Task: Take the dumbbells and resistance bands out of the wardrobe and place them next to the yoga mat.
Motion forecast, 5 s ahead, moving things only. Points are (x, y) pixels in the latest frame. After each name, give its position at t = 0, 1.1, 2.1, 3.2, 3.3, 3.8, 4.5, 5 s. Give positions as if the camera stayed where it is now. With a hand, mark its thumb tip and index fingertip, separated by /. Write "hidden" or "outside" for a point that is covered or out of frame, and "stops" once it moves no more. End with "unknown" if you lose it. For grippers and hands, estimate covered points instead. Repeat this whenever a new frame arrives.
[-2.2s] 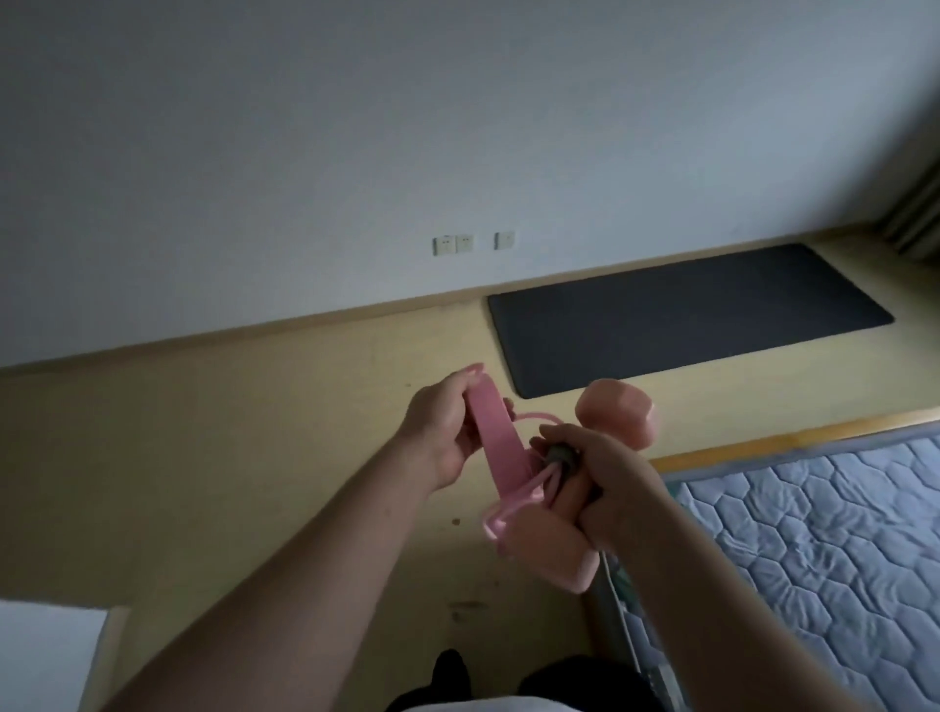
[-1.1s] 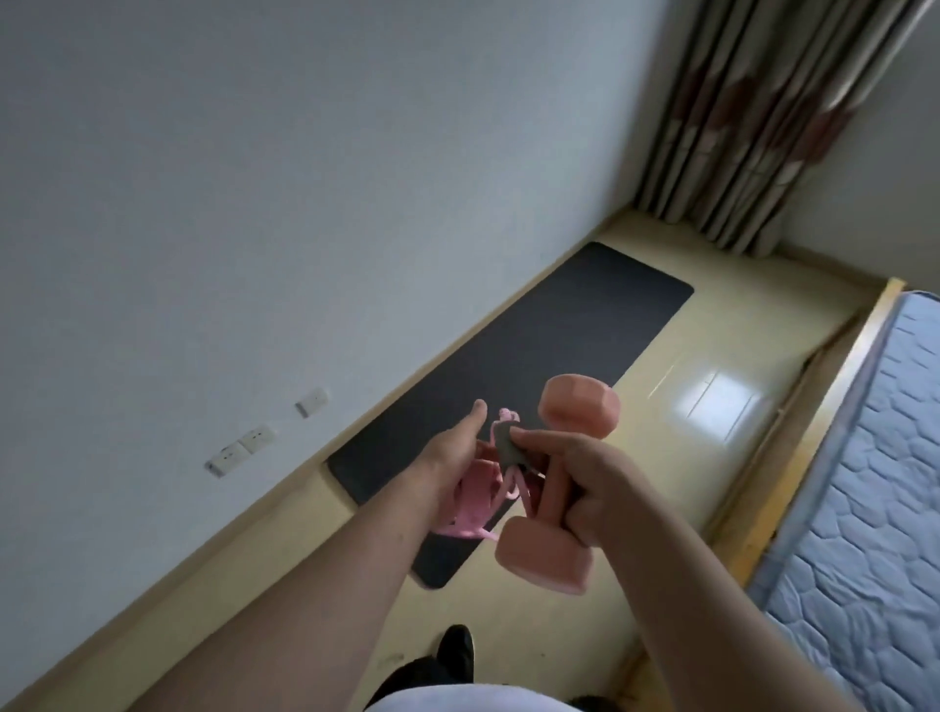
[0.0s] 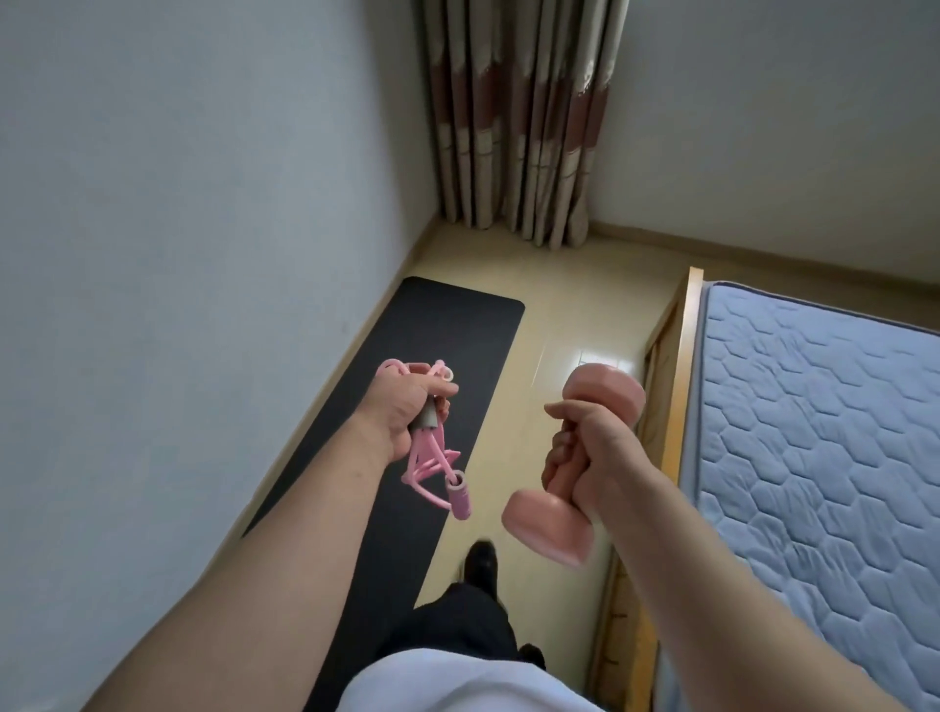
pink dumbbell: (574, 464) (565, 211) (538, 312) (529, 327) stops
pink figure-eight tube band with grey sleeve: (427, 418) (552, 98) (510, 251) (512, 301) (512, 300) (514, 300) (509, 350) (516, 371)
flat pink band with heart handles: (411, 396) (505, 177) (503, 293) (507, 329) (507, 329) (507, 330) (489, 389) (479, 428)
flat pink band with heart handles: (411, 396) (505, 177) (503, 293) (507, 329) (507, 329) (507, 330) (489, 389) (479, 428)
left hand: (455, 388)/(436, 374) (523, 185)/(520, 177) (519, 296)/(513, 292) (520, 333)/(519, 328) (520, 333)/(519, 327) (520, 337)/(519, 333) (518, 378)/(499, 388) (490, 431)/(480, 426)
right hand: (542, 416)/(569, 425) (558, 178)/(562, 180) (529, 296)/(531, 298) (522, 314)/(526, 320) (522, 314)/(526, 321) (527, 334)/(499, 326) (514, 364)/(518, 364) (515, 375)/(514, 375)

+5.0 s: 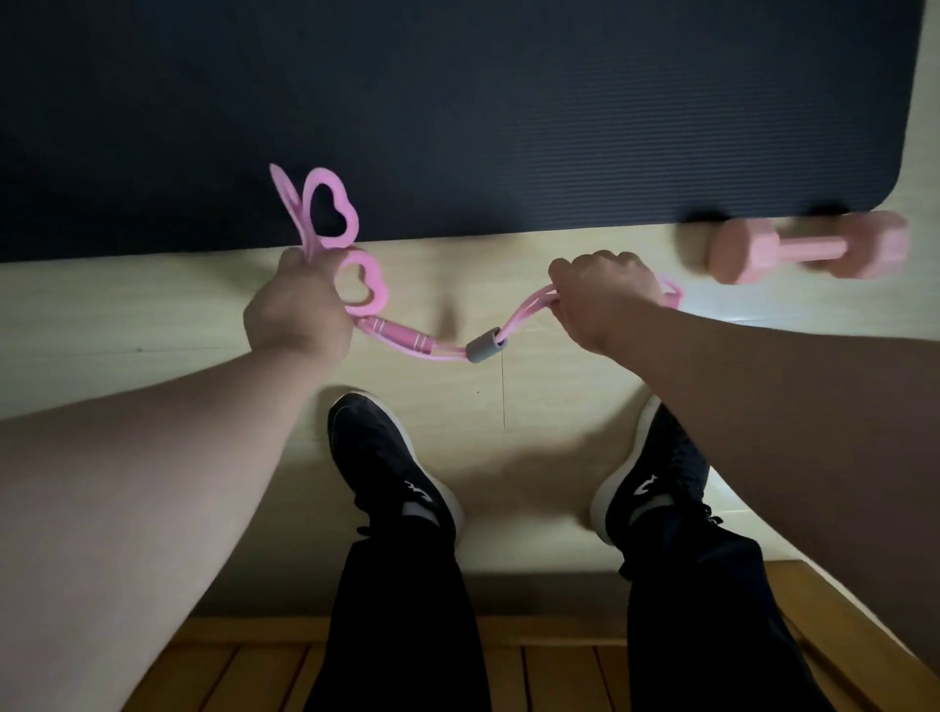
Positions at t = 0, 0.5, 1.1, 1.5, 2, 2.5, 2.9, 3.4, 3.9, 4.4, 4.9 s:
pink figure-eight tube band with grey sleeve: (485, 346) (497, 319) (510, 258) (510, 307) (566, 309) stops
flat pink band with heart handles: (323, 250) (368, 291) (375, 256) (372, 248) (305, 209) (298, 297) (193, 284) (169, 279) (180, 298) (193, 287) (197, 291)
flat pink band with heart handles: (323, 250) (368, 291) (377, 256) (374, 248) (304, 209) (289, 298) (177, 290) (159, 293) (170, 302) (184, 293) (188, 317)
left hand: (319, 290)/(343, 250) (389, 332)/(395, 314) (405, 294)/(399, 271) (387, 317)/(399, 274) (319, 295)/(322, 238) (227, 356)/(292, 335) (65, 307)/(80, 267) outside/(22, 260) (10, 318)/(25, 279) (43, 321)/(60, 274) (40, 338)/(75, 314)
right hand: (561, 289)/(568, 282) (618, 293)/(594, 259) (654, 277)/(648, 239) (631, 299)/(609, 238) (583, 304)/(556, 248) (302, 312)/(228, 221) (210, 296)/(230, 258) (260, 289)/(258, 248) (278, 305)/(284, 280) (275, 307)/(278, 283) (284, 320)/(274, 243)

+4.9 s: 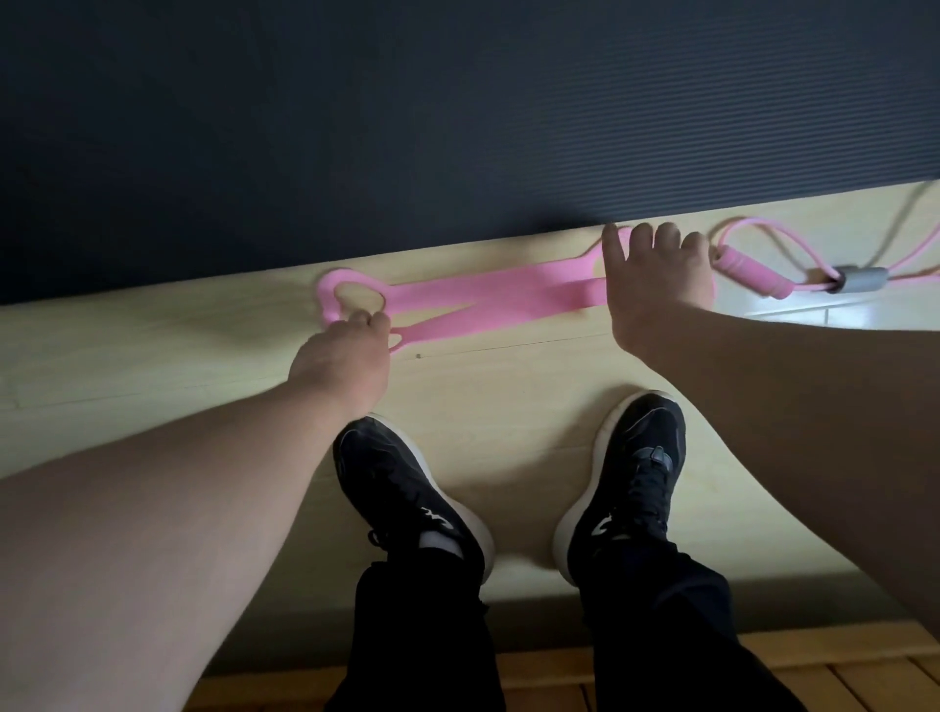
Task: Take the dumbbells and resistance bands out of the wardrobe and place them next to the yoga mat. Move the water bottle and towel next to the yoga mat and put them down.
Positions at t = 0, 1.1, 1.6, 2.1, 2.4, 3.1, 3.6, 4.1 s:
flat pink band with heart handles: (496, 313) (127, 367) (44, 350) (63, 348) (32, 350) outside outside hidden
left hand: (357, 347)/(374, 320) outside outside outside outside unknown
right hand: (632, 306)/(621, 218) (240, 351)/(223, 299) (139, 344)/(131, 308) (144, 351)/(144, 303) (112, 357)/(116, 303) unknown

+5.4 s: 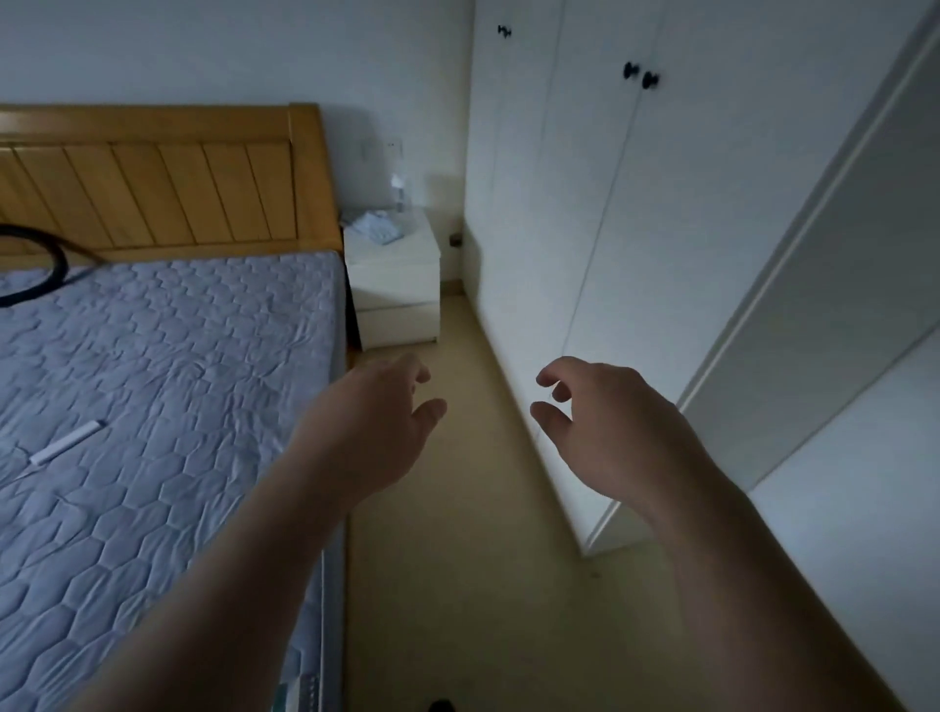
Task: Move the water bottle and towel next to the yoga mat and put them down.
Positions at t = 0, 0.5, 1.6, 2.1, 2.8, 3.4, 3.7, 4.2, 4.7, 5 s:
light blue striped towel: (378, 226) (378, 226) (378, 226) (378, 226) (370, 223) (370, 187) (368, 181) (368, 160) (382, 71) (386, 29)
translucent water bottle with white lid: (397, 192) (397, 192) (397, 192) (397, 192) (397, 192) (397, 192) (400, 190) (402, 165) (406, 67) (408, 24)
left hand: (447, 397)/(429, 369) (431, 231)/(423, 226) (388, 132)/(383, 130) (383, 156)/(380, 151) (390, 229)/(388, 217) (371, 179)/(364, 174) (369, 173)/(363, 165) (367, 152)/(365, 146) (379, 64)/(378, 55) (383, 23)/(381, 11)
right hand: (533, 399)/(536, 376) (478, 227)/(475, 222) (413, 124)/(414, 122) (405, 131)/(407, 130) (399, 175)/(407, 164) (388, 174)/(400, 154) (389, 187)/(399, 172) (393, 159)/(402, 148) (396, 58)/(407, 37) (398, 10)/outside

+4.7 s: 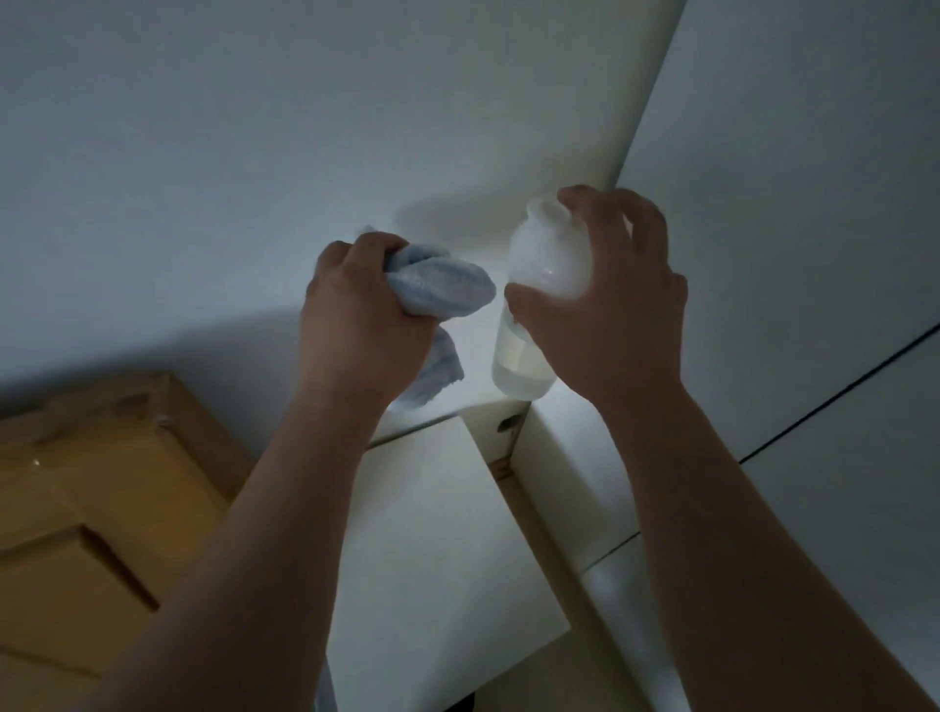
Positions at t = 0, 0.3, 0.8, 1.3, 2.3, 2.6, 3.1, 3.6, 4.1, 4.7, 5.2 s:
light blue striped towel: (429, 305) (509, 200) (660, 163) outside hidden hidden hidden hidden hidden hidden hidden
translucent water bottle with white lid: (538, 301) (665, 211) (815, 280) outside hidden hidden hidden hidden hidden hidden hidden
left hand: (417, 296)/(407, 249) (485, 181)/(466, 97) (601, 134)/(603, 29) outside unknown
right hand: (515, 291)/(567, 196) (671, 145)/outside (853, 223)/outside outside unknown

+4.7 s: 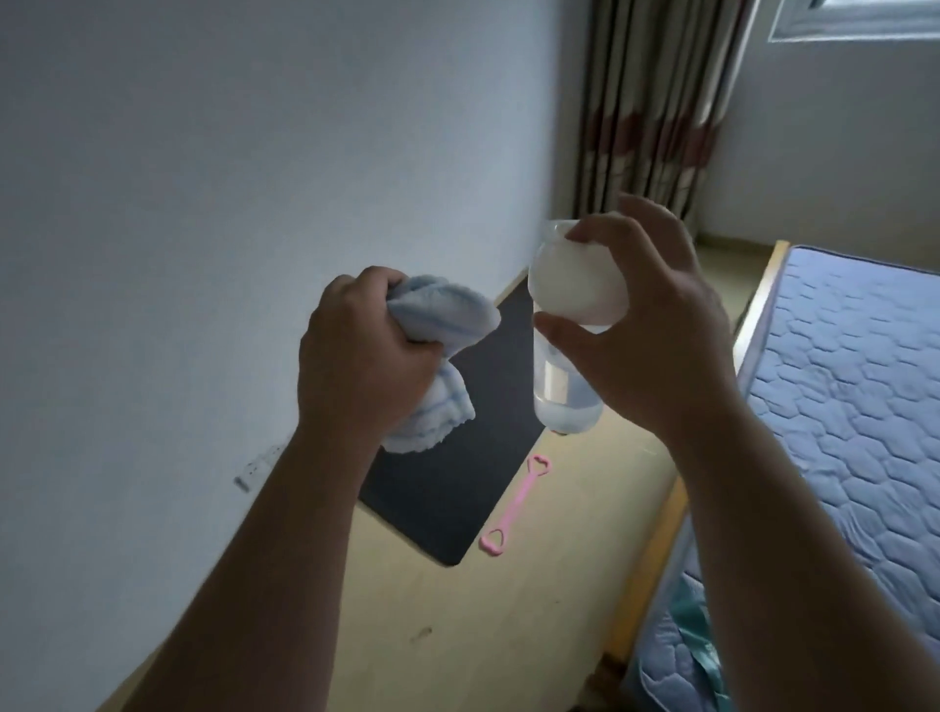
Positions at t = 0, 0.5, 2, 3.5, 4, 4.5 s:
light blue striped towel: (436, 349) (534, 200) (693, 58) (619, 147) (624, 198) (611, 232)
translucent water bottle with white lid: (573, 329) (634, 177) (741, 21) (597, 147) (591, 198) (576, 227)
left hand: (434, 324)/(409, 299) (530, 185)/(527, 168) (688, 52)/(688, 47) (614, 148)/(613, 149) (620, 198)/(614, 205) (607, 232)/(606, 239)
right hand: (537, 323)/(574, 235) (613, 176)/(642, 117) (734, 23)/outside (604, 147)/(585, 147) (598, 200)/(583, 198) (583, 230)/(569, 227)

